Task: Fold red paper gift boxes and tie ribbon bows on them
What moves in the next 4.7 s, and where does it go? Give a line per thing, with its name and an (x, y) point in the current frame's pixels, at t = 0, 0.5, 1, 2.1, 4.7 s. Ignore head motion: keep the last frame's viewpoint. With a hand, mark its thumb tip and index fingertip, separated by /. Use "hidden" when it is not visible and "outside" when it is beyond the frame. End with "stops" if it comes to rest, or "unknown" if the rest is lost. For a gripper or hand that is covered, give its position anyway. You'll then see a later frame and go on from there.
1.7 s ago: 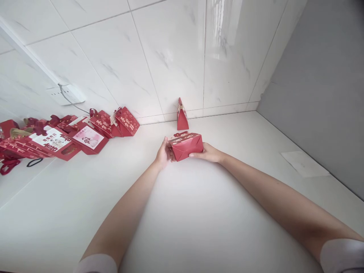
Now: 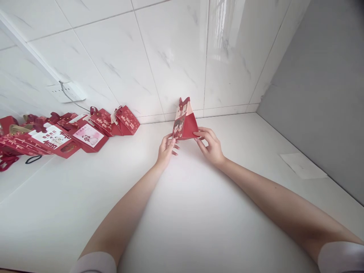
red gift box with cream top and cartoon couple: (185, 124) (183, 133) (187, 137) (182, 140) hidden
left hand: (173, 139)/(174, 134) (176, 140)/(182, 140) stops
right hand: (198, 140)/(193, 135) (189, 152)/(181, 152) (195, 139)/(194, 134) (186, 159)/(182, 155) (193, 171)/(190, 167)

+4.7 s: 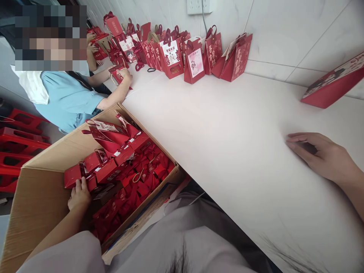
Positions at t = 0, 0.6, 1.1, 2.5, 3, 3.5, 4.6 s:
red gift box with gold ribbon loop and wedding couple: (333, 85) (333, 85) (333, 85) (333, 85) (346, 65) (362, 70) (351, 109)
left hand: (94, 190)/(85, 178) (92, 189)/(94, 177) (101, 187)/(92, 173) (245, 113)/(250, 102) (348, 88)/(305, 66) (343, 86)/(326, 78) (316, 127)/(322, 113)
right hand: (292, 147)/(290, 141) (292, 147)/(289, 141) (291, 146)/(288, 141) (295, 135)/(289, 134) (295, 130)/(291, 127) (349, 111)/outside (363, 110)/outside

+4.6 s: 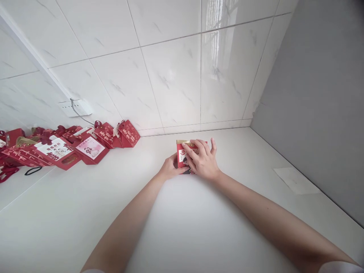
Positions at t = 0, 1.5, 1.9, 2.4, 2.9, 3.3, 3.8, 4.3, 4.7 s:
red gift box with gold ribbon loop and wedding couple: (188, 156) (196, 160) (195, 158) (183, 151) (183, 153) (182, 148) (183, 147) stops
left hand: (188, 168)/(186, 158) (194, 170)/(192, 156) (190, 162)/(190, 155) (174, 150)/(171, 150) (177, 161)/(180, 154) (176, 154)/(180, 152) (175, 155)/(180, 153) (177, 153)/(179, 156) (179, 159)/(181, 155)
right hand: (190, 156)/(184, 145) (195, 142)/(194, 146) (194, 144)/(194, 142) (194, 152)/(195, 152) (194, 162)/(193, 158) (194, 155)/(192, 159) (194, 153)/(192, 159) (195, 153)/(191, 156) (196, 153)/(190, 154)

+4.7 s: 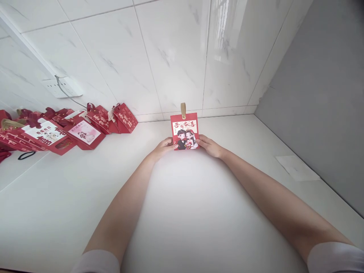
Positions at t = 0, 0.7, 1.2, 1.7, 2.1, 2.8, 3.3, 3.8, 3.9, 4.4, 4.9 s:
left hand: (179, 145)/(181, 141) (174, 137)/(180, 138) (174, 137)/(179, 141) (175, 138)/(180, 138) (172, 136)/(177, 141) (185, 143)/(174, 129) (177, 138)/(172, 128) (169, 133)/(187, 135) (167, 134)/(191, 135) (174, 137)/(194, 139) (174, 137)/(194, 139)
right hand: (196, 139)/(189, 140) (197, 138)/(191, 142) (196, 138)/(192, 142) (197, 136)/(192, 141) (198, 135)/(193, 141) (194, 140)/(196, 132) (193, 143)/(200, 152) (189, 148)/(193, 143) (191, 144)/(193, 134) (194, 139)/(191, 133) (194, 143)/(189, 133)

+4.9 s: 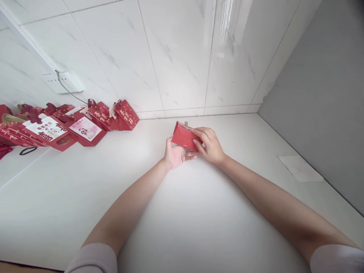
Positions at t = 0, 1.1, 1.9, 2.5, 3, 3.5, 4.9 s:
red gift box with gold ribbon loop and wedding couple: (187, 136) (183, 136) (185, 133) (183, 139) (188, 155) (195, 163) (187, 165)
right hand: (196, 141)/(191, 131) (192, 143)/(191, 143) (195, 138)/(190, 140) (195, 140)/(196, 142) (195, 132)/(193, 126) (206, 144)/(206, 146) (193, 151)/(196, 156)

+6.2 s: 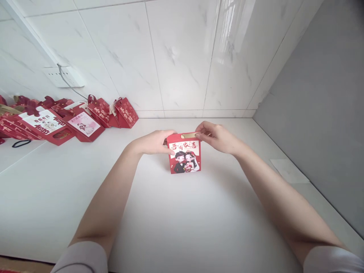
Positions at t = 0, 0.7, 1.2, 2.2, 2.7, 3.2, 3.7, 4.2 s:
red gift box with gold ribbon loop and wedding couple: (184, 153) (188, 133) (188, 131) outside hidden outside outside outside
left hand: (176, 151)/(177, 142) (174, 137)/(181, 136) (182, 131)/(180, 131) unknown
right hand: (197, 137)/(196, 136) (196, 135)/(200, 131) (188, 152)/(185, 143) (185, 159)/(183, 158) stops

